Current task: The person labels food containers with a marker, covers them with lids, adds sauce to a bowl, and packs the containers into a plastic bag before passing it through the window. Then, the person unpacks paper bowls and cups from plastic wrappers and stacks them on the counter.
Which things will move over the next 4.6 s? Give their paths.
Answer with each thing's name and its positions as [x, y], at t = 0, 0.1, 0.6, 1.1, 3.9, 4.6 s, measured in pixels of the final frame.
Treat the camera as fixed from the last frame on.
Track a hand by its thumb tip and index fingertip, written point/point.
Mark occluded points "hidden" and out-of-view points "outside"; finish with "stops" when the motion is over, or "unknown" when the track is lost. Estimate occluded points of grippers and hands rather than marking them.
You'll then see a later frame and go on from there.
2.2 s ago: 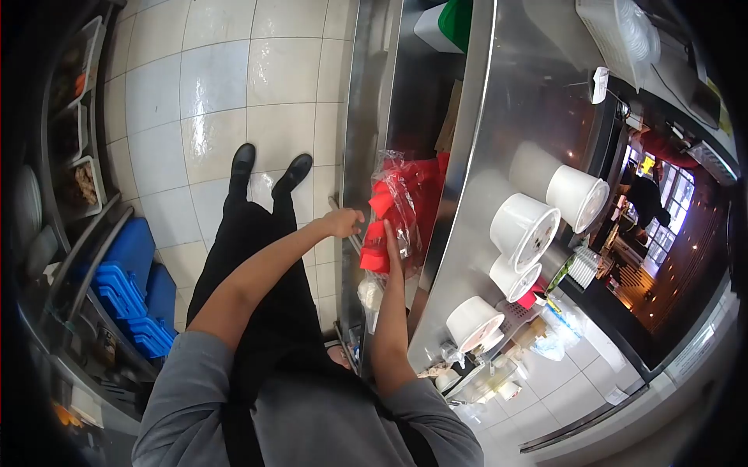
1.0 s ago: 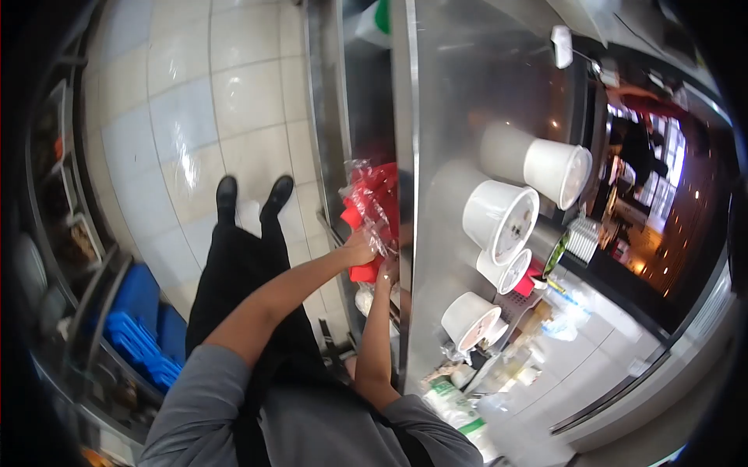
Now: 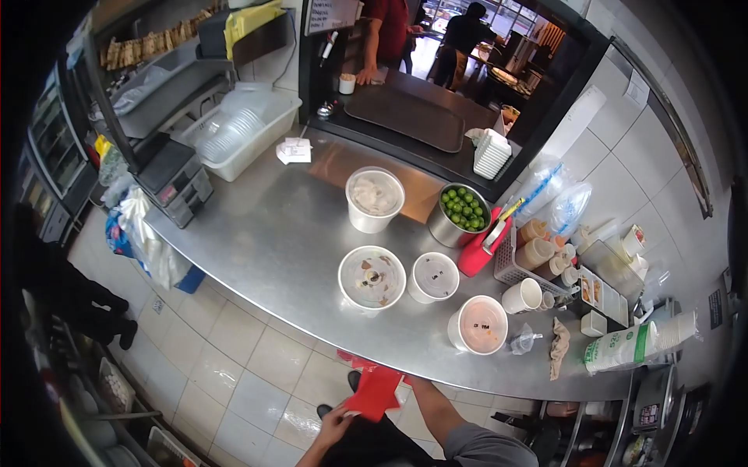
red carrier bag: [375, 393] [355, 401] [246, 444] [211, 420] hidden [237, 195]
left hand: [351, 416]/[353, 405] [325, 426]/[325, 417] outside [170, 438]/[151, 417] unknown
right hand: [376, 361]/[383, 350] [375, 363]/[381, 351] [227, 386]/[220, 383] [235, 428]/[228, 414] [341, 279]/[343, 231] [325, 190]/[338, 192]

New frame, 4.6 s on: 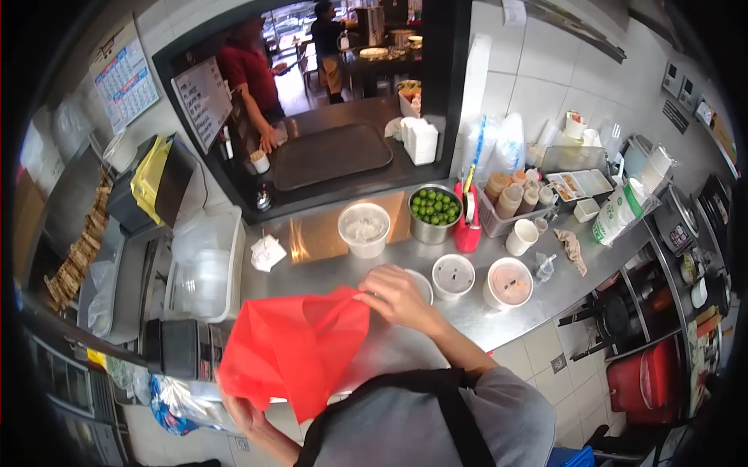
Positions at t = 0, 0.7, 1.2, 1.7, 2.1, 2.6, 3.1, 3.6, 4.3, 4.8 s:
red carrier bag: [294, 348] [305, 353] [307, 300] [305, 348] [330, 342] [347, 353] [345, 363] [352, 371] [325, 372] [322, 382]
large lidded white tub of food with dark pieces: [417, 287] [417, 287] [417, 287] [417, 287] [417, 287] [417, 287] [417, 287] [417, 287] [378, 279] [326, 342]
left hand: [223, 376]/[220, 368] [259, 366]/[249, 355] [272, 367]/[262, 354] [270, 414]/[269, 399] [284, 426]/[277, 408] [284, 443]/[285, 413] [277, 447]/[276, 414] [263, 404]/[265, 392] [272, 411]/[258, 376] [277, 361]/[282, 332]
right hand: [360, 299]/[369, 293] [324, 338]/[297, 288] [344, 278]/[352, 247] [357, 302]/[349, 300] [373, 294]/[359, 294] [393, 289]/[379, 288] [400, 310]/[388, 317] [414, 316]/[400, 336] [396, 291]/[399, 291] [349, 329]/[348, 326]

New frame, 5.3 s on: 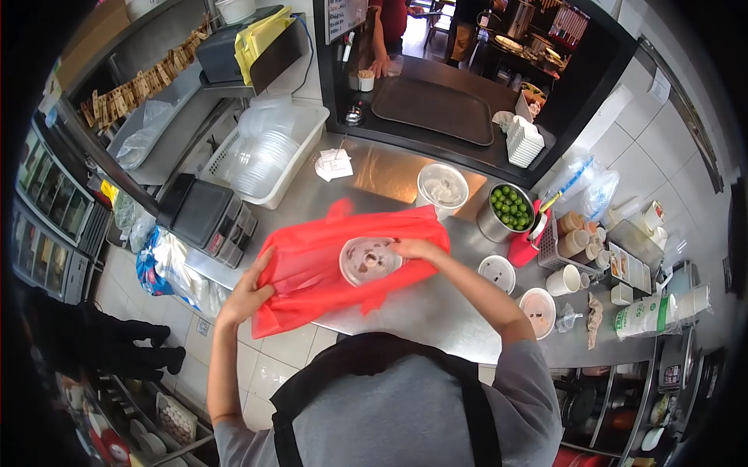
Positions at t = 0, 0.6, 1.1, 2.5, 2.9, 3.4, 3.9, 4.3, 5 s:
red carrier bag: [327, 269] [355, 285] [376, 281] [374, 268] [369, 269] [369, 266] [360, 274] [365, 271] [358, 230]
large lidded white tub of food with dark pieces: [370, 260] [383, 257] [381, 249] [383, 226] stops
large lidded white tub of pinkish food: [535, 313] [535, 313] [535, 313] [535, 313] [535, 313] [548, 302] [391, 222] [372, 200] [372, 200]
left hand: [274, 291]/[278, 249] [342, 311]/[345, 298] [352, 325]/[368, 291] [364, 279]/[357, 265] [325, 249]/[331, 240] [327, 255]/[342, 231] [330, 235]/[338, 207] [338, 257]/[339, 221] [386, 256]/[371, 231]
right hand: [386, 248]/[386, 246] [401, 230]/[396, 221] [394, 217]/[389, 210] [469, 250]/[476, 235] [551, 331]/[550, 339] [563, 321]/[560, 326] [428, 223]/[428, 229] [424, 218]/[427, 212] [434, 220]/[419, 218]

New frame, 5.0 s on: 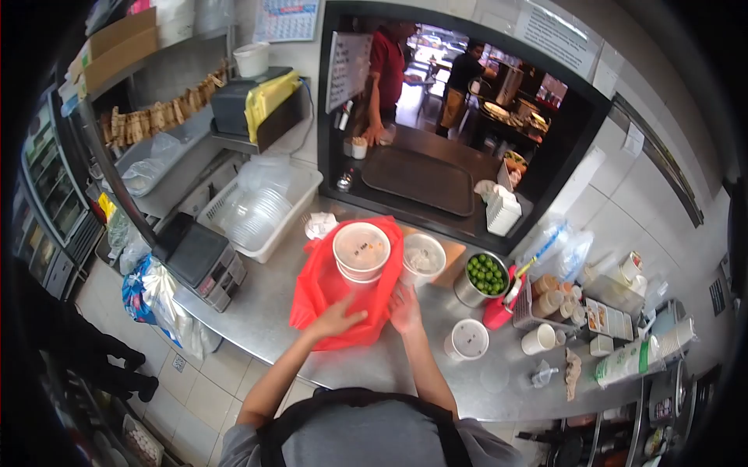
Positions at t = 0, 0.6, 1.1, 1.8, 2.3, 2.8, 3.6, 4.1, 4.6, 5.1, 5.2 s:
white paper bowl of yellow food: hidden hidden hidden hidden hidden hidden hidden hidden hidden [136, 398] [155, 378]
left hand: [365, 316]/[352, 294] [339, 397]/[326, 371] [307, 462]/[288, 450] outside outside unknown
right hand: [411, 287]/[398, 284] [340, 336]/[336, 320] [232, 441]/[222, 435] unknown

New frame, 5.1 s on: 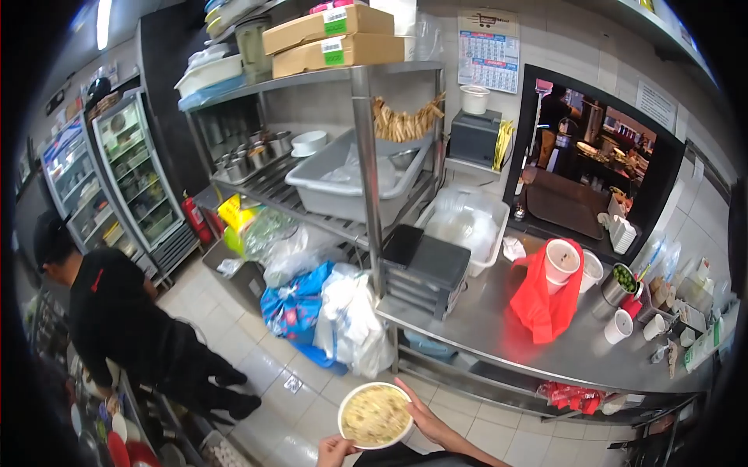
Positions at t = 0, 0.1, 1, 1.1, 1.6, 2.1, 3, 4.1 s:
white paper bowl of yellow food: [375, 416] [400, 387] [535, 373] [546, 390] [601, 437] [639, 366] [641, 353] [647, 332]
left hand: [348, 441]/[354, 444] [369, 409]/[373, 413] [508, 366]/[509, 372] [525, 382]/[523, 388] [584, 426]/[579, 432] [625, 371]/[622, 377] [640, 334]/[637, 338] [489, 190]/[486, 184]
right hand: [407, 401]/[398, 382] [430, 365]/[417, 356] [568, 378]/[557, 371] [579, 397]/[569, 390] [623, 448]/[620, 440] [653, 429]/[647, 427] [653, 350]/[646, 349] [670, 343]/[671, 342]

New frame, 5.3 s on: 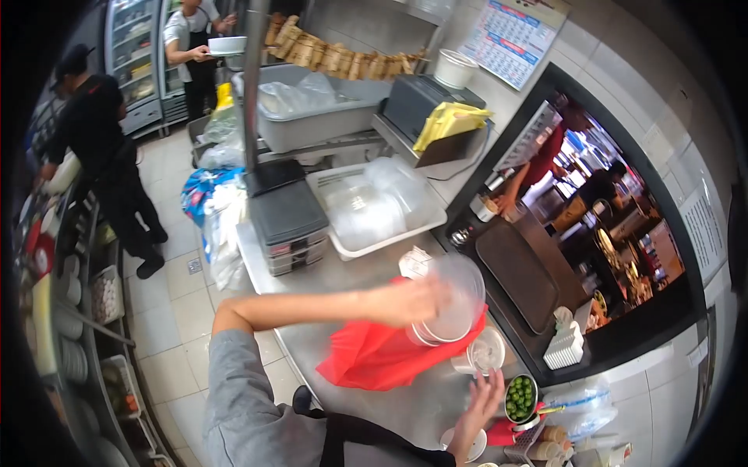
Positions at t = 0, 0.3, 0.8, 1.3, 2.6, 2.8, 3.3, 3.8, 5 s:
clear round plastic lid: [451, 297] [443, 375] [443, 441] outside outside outside outside outside outside
left hand: [421, 317]/[430, 308] [406, 390]/[413, 380] [437, 408]/[445, 405] outside [485, 457]/[474, 457] [484, 456]/[472, 456] [482, 455]/[478, 457] [494, 452]/[489, 451] [507, 461]/[513, 451]
right hand: [489, 389]/[501, 375] [465, 386]/[481, 365] [471, 450]/[484, 430] outside outside outside outside [518, 437]/[514, 437] outside

